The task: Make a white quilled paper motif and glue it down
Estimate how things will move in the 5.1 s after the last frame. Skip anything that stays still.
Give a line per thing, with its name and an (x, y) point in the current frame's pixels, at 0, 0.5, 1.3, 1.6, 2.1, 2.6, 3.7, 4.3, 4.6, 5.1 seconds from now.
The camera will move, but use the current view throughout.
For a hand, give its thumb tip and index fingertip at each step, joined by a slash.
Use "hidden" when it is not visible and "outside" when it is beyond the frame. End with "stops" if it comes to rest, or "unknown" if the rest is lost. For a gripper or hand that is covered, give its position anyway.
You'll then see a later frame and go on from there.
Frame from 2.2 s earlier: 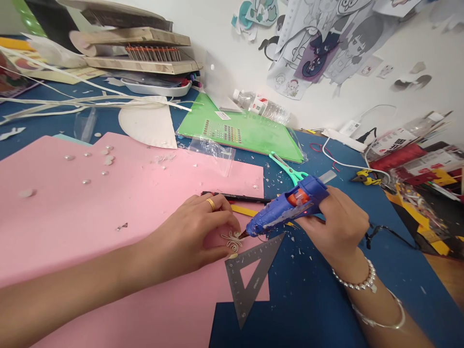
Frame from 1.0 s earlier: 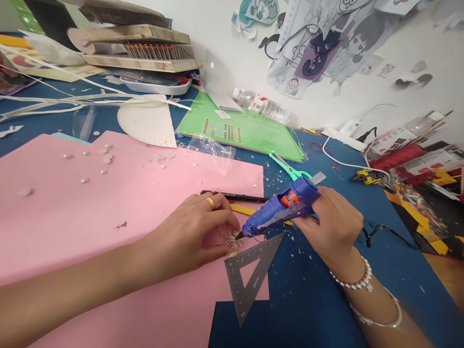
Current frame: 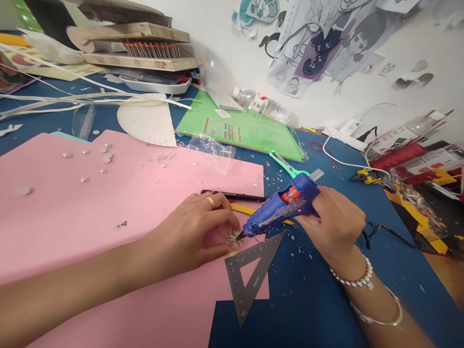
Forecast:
blue hot glue gun: (286, 204) (286, 203) (285, 204) (285, 204) (285, 204) (285, 204) (287, 205) (288, 205) (291, 203) (298, 202)

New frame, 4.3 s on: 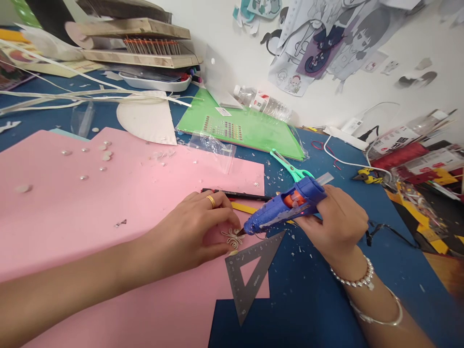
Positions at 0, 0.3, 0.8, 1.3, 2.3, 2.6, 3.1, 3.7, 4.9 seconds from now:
blue hot glue gun: (289, 204) (292, 202) (299, 201) (315, 195) (334, 168) (343, 154) (306, 164) (297, 167) (293, 173)
right hand: (292, 197)/(303, 205) (296, 196)/(304, 203) (297, 195)/(307, 200) (307, 193)/(321, 207) (315, 182)/(320, 182) (327, 164)/(320, 169) (299, 174)/(310, 179) (298, 175)/(306, 167) outside/(31, 182)

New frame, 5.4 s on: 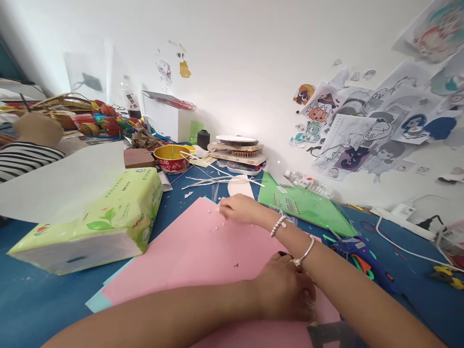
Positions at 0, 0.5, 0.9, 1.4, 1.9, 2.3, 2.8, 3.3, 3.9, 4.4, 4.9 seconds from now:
white quilled paper motif: hidden (312, 308) (311, 308) (312, 305) (313, 301) (300, 233) (316, 301) (309, 310) stops
small clear plastic bag: hidden hidden hidden (290, 198) (313, 215) stops
small white pearl bead: hidden hidden hidden hidden hidden hidden hidden hidden hidden (284, 228) (329, 273)
right hand: (219, 213)/(224, 215) (229, 196)/(228, 190) (276, 214)/(275, 219) (309, 206)/(305, 209) (345, 223)/(336, 217) (397, 260)/(388, 260) (332, 249)/(322, 248) (254, 229)/(230, 218) (250, 232)/(237, 230) (288, 226)/(282, 234) (335, 276)/(333, 273)

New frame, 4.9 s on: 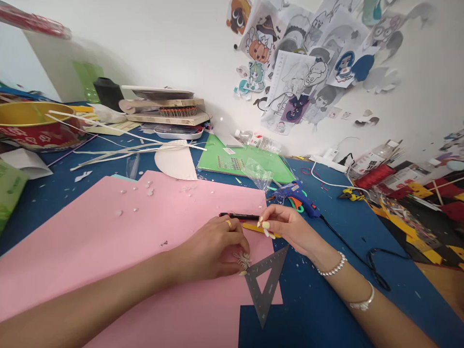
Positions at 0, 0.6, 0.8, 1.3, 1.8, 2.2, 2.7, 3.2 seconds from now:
small white pearl bead: (259, 224) (264, 236) (256, 251) (245, 263) (240, 265) (240, 265) (239, 264) (244, 265)
left hand: (242, 270)/(249, 259) (243, 267)/(249, 262) (243, 268)/(250, 263) (244, 275)/(249, 268) stops
right hand: (263, 226)/(263, 223) (269, 237)/(264, 236) (263, 252)/(257, 250) (253, 266)/(247, 263) (247, 266)/(240, 264) (247, 266)/(240, 266) (249, 262)/(240, 265) (271, 274)/(252, 266)

